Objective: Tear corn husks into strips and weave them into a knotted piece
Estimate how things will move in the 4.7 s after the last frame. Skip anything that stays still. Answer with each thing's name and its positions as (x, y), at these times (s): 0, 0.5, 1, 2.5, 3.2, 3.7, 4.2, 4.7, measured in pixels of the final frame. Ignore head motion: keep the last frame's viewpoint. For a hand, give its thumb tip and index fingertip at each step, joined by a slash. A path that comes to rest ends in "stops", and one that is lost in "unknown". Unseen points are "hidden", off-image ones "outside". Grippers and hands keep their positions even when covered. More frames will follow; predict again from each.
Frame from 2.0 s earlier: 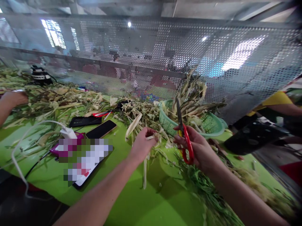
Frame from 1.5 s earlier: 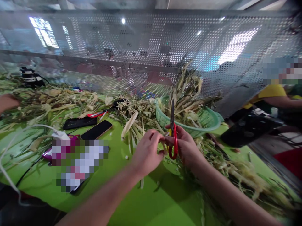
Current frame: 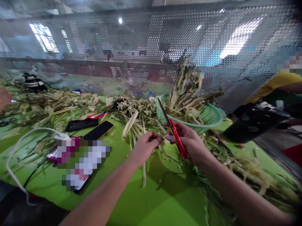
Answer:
red and yellow scissors: (174, 132) (172, 131) (173, 140) (176, 135) (174, 135) (172, 134) (181, 133) (179, 133)
small knotted corn husk piece: (163, 138) (159, 137) (143, 131) (147, 133) (158, 132) (155, 131) (159, 133) (160, 130)
left hand: (162, 139)/(162, 140) (158, 136)/(156, 136) (144, 125)/(143, 125) (148, 132)/(149, 128) (156, 134)/(151, 123) (159, 136)/(157, 136) (165, 141)/(158, 130) (165, 138)/(161, 136)
right hand: (166, 135)/(166, 125) (164, 135)/(164, 125) (163, 143)/(162, 134) (164, 134)/(164, 132) (163, 139)/(165, 129) (162, 137)/(166, 128) (168, 132)/(173, 124) (167, 132)/(172, 124)

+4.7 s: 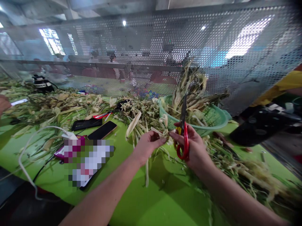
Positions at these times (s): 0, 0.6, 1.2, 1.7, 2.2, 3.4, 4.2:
red and yellow scissors: (183, 134) (179, 130) (180, 141) (181, 142) (181, 141) (178, 144) (173, 150)
small knotted corn husk piece: (163, 131) (141, 121) (140, 117) (140, 117) (144, 119) (151, 126) (149, 128)
left hand: (168, 139)/(164, 137) (145, 123)/(145, 125) (143, 121)/(142, 122) (142, 121)/(141, 122) (142, 121)/(142, 123) (152, 128)/(150, 129) (150, 128)/(150, 130)
right hand: (171, 133)/(176, 126) (170, 137)/(171, 126) (168, 140)/(167, 139) (167, 143)/(168, 142) (170, 142)/(168, 138) (165, 141)/(166, 144) (174, 142)/(170, 138)

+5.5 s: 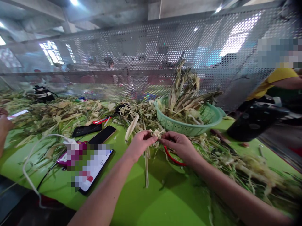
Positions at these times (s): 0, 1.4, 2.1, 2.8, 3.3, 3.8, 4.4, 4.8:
small knotted corn husk piece: (157, 135) (160, 140) (160, 143) (159, 146) (158, 139) (161, 139) (160, 140) (157, 140)
left hand: (159, 136)/(157, 137) (162, 140)/(159, 142) (164, 141)/(159, 144) (162, 140)/(158, 145) (158, 135)/(156, 138) (163, 140)/(159, 141) (163, 140)/(158, 142) (157, 137)/(153, 138)
right hand: (159, 139)/(162, 142) (163, 140)/(164, 141) (162, 139)/(163, 142) (165, 142)/(162, 141) (168, 133)/(167, 127) (163, 137)/(164, 140) (161, 139)/(162, 140) (166, 132)/(164, 127)

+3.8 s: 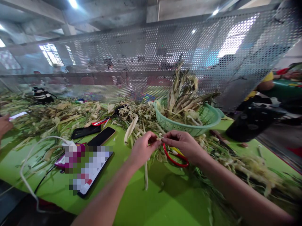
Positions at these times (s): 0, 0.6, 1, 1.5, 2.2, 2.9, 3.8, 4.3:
small knotted corn husk piece: (160, 140) (159, 141) (156, 141) (156, 141) (152, 143) (151, 141) (151, 140) (152, 137)
left hand: (162, 141)/(158, 142) (162, 141)/(157, 144) (156, 138)/(152, 139) (158, 142)/(156, 138) (155, 143)/(152, 139) (152, 137)/(150, 135) stops
right hand: (162, 138)/(163, 141) (160, 140)/(161, 141) (165, 133)/(163, 128) (186, 180)/(180, 172) (211, 209)/(204, 201) (203, 202)/(197, 196) (197, 197)/(196, 191) (153, 141)/(155, 142)

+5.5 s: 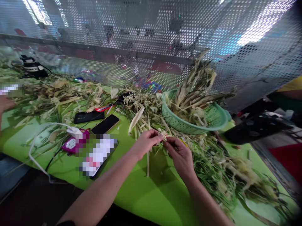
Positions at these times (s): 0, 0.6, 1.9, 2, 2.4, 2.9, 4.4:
small knotted corn husk piece: (163, 137) (155, 130) hidden hidden hidden hidden hidden
bunch of long corn husk strips: hidden hidden hidden hidden (174, 118) (154, 124) (137, 114)
left hand: (165, 135)/(161, 140) (154, 125)/(152, 128) (151, 130)/(152, 131) (150, 129)/(150, 131) (150, 126)/(149, 129) (158, 128)/(161, 126) (141, 118)/(141, 120)
right hand: (164, 142)/(163, 142) (171, 141)/(169, 138) (152, 138)/(150, 135) (152, 136)/(150, 136) (180, 127)/(179, 130) (165, 132)/(165, 137) (155, 144)/(152, 143)

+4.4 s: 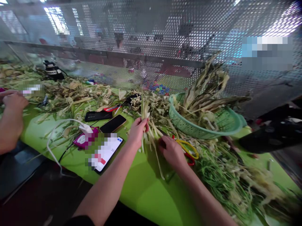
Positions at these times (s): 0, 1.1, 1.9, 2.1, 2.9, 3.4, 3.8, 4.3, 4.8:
bunch of long corn husk strips: (144, 114) (173, 122) (144, 111) (146, 111) (151, 114) (154, 116) (160, 118) (164, 117) (164, 117)
left hand: (148, 118)/(149, 120) (171, 135)/(171, 135) (145, 116)/(147, 121) (148, 119)/(148, 122) (155, 122)/(156, 124) (161, 125)/(159, 127) (162, 129)/(163, 130) (166, 130)/(167, 133) (166, 130)/(167, 133)
right hand: (161, 145)/(158, 144) (171, 135)/(173, 132) (161, 142)/(163, 145) (178, 134)/(180, 138) (187, 131)/(186, 136) (164, 137)/(166, 141) (164, 137)/(165, 140) (167, 135)/(167, 141) (169, 135)/(171, 134)

